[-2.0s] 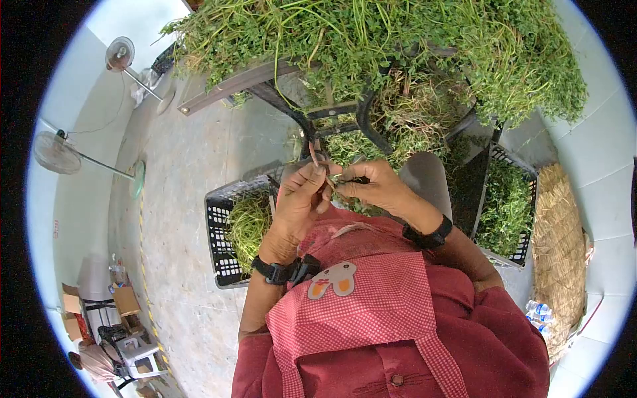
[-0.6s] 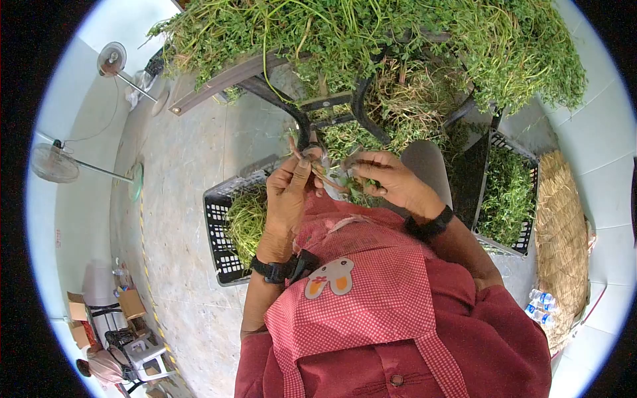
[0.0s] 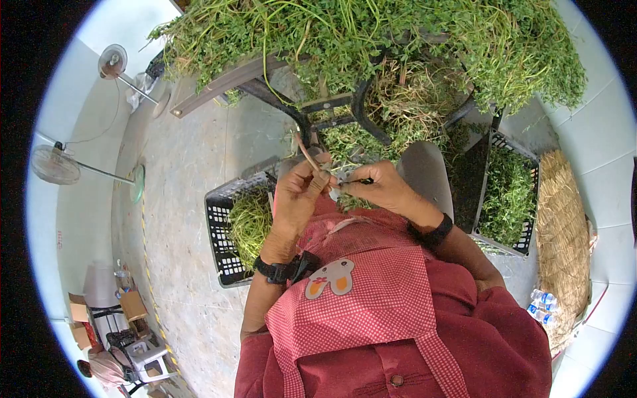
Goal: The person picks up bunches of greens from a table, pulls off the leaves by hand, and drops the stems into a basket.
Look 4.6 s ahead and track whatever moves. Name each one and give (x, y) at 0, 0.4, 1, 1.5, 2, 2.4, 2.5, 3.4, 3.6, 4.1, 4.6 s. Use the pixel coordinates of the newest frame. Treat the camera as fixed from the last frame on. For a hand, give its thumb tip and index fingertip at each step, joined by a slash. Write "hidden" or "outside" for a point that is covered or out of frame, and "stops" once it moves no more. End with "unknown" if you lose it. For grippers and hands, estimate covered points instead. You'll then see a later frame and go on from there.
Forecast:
reddish-brown plant stem: (318, 170) (322, 173) (325, 177) (323, 181) (319, 175) (315, 172) (314, 172) (293, 158) (289, 156) (257, 166) hidden
left hand: (326, 174)/(330, 158) (325, 174)/(326, 152) (329, 175)/(329, 149) (316, 168)/(323, 150) (315, 164)/(324, 164) (304, 162)/(313, 160) (303, 162)/(312, 159) (297, 164)/(310, 154) (294, 163)/(307, 152) (262, 173)/(271, 165) (236, 220)/(239, 217)
right hand: (346, 190)/(348, 188) (371, 150)/(369, 155) (365, 142)/(372, 138) (345, 192)/(340, 194) (355, 174)/(350, 171) (351, 183)/(344, 184) (348, 190)/(343, 193) (450, 150)/(458, 131) (523, 157)/(528, 148) (440, 160)/(445, 154) (431, 165)/(436, 155)

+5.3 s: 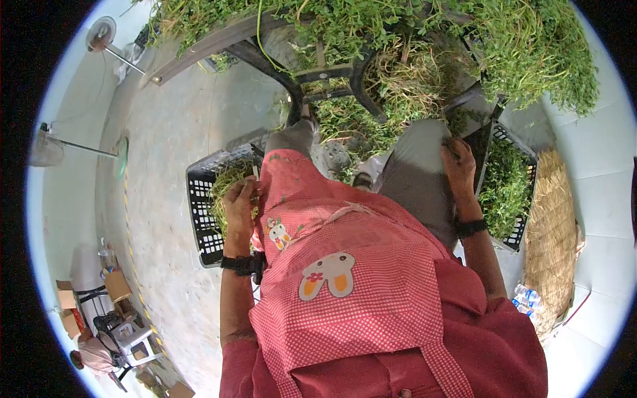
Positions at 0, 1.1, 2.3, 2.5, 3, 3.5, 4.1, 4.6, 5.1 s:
bunch of leafy green stems: hidden outside outside (292, 133) (316, 165) (314, 164) (314, 174) (308, 167) (309, 169)
left hand: (248, 180)/(254, 178) (265, 185)/(271, 183) (307, 147)/(314, 143) (289, 108)/(314, 97) (281, 136)/(309, 138) (274, 135)/(300, 137) (284, 142)/(310, 147) (264, 134)/(297, 136) (263, 131)/(291, 134)
right hand: (444, 150)/(449, 140) outside (429, 19)/outside (317, 146)/(304, 125) (372, 176)/(365, 151) (377, 143)/(371, 130) (356, 171)/(353, 162) (407, 120)/(397, 120) (378, 160)/(372, 148)

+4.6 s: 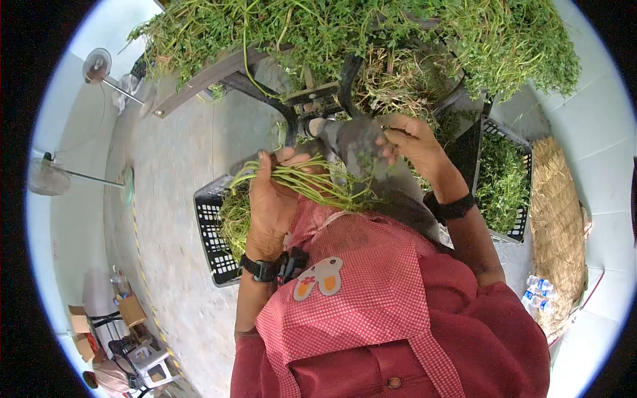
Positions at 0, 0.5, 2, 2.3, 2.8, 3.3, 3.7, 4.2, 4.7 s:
bunch of leafy green stems: (302, 181) (302, 183) (301, 208) (301, 209) (306, 198) stops
left hand: (260, 155)/(289, 155) (259, 153)/(283, 153) (240, 160)/(268, 196) (236, 161)/(264, 195) (253, 151)/(271, 182) (237, 151)/(255, 182) (238, 155)/(257, 191) (233, 160)/(259, 195) (240, 154)/(258, 185)
right hand: (386, 129)/(378, 130) (361, 168)/(355, 157) (344, 188)/(330, 174) (339, 198)/(332, 188) (363, 148)/(359, 155) (426, 98)/(416, 92) (363, 183)/(353, 172) (361, 192)/(354, 184) (358, 173)/(360, 167)

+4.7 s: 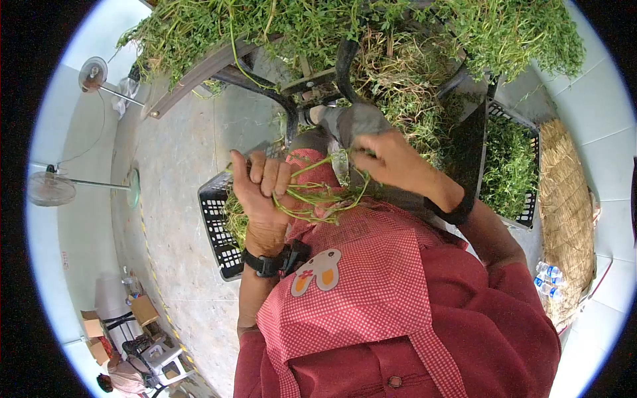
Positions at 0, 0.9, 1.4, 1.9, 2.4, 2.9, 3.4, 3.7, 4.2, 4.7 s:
bunch of leafy green stems: (299, 193) (291, 193) (288, 201) (288, 202) (288, 196) (286, 192) (283, 191) (289, 188) (289, 188) (289, 194)
left hand: (232, 149)/(252, 180) (219, 151)/(245, 184) (208, 156)/(234, 187) (200, 161)/(229, 189) (209, 158)/(235, 182) (209, 158)/(230, 184) (224, 157)/(238, 183) (231, 158)/(243, 183) (229, 156)/(240, 182) (222, 152)/(239, 186)
right hand: (356, 161)/(358, 155) (312, 202)/(300, 182) (355, 144)/(353, 156) (340, 190)/(334, 189) (320, 205)/(314, 192) (367, 121)/(364, 134) (323, 201)/(312, 185) (333, 173)/(335, 162) (505, 115)/(521, 97) (334, 156)/(326, 139)

